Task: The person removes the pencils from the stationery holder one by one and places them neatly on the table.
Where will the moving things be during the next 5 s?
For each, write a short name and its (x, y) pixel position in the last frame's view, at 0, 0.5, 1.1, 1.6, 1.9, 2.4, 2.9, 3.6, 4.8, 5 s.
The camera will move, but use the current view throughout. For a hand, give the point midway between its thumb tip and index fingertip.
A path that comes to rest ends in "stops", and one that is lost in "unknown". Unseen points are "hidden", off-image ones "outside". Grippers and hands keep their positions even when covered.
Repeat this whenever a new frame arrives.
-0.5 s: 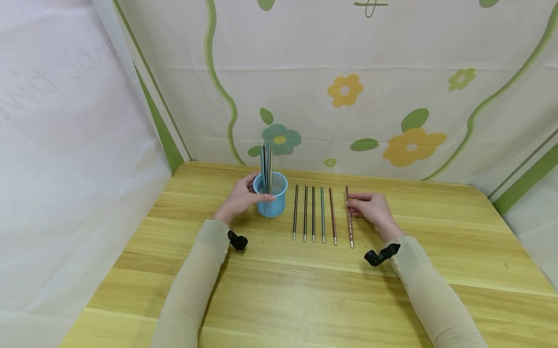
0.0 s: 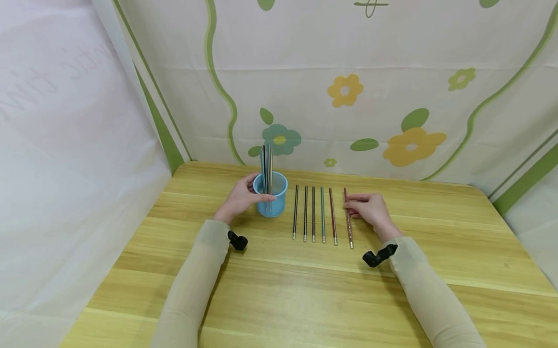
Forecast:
right hand: (347, 201) (347, 202) (345, 202) (345, 201) (345, 201) (346, 200) (351, 197) (335, 187) (281, 172) unknown

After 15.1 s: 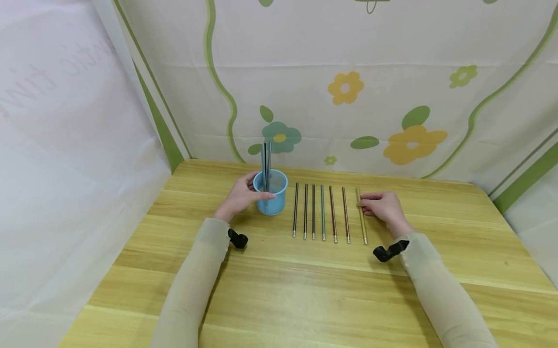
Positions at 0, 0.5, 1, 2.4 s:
yellow pencil: (362, 216) (361, 217) (361, 217) (359, 203)

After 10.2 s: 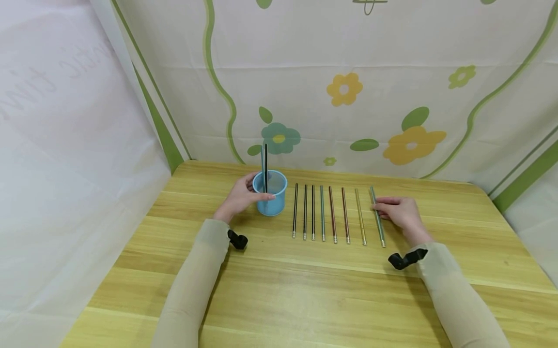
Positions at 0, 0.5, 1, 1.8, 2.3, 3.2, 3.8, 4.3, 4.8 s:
right hand: (377, 203) (376, 203) (375, 204) (377, 202) (374, 193) (317, 180) (287, 173) (270, 164) unknown

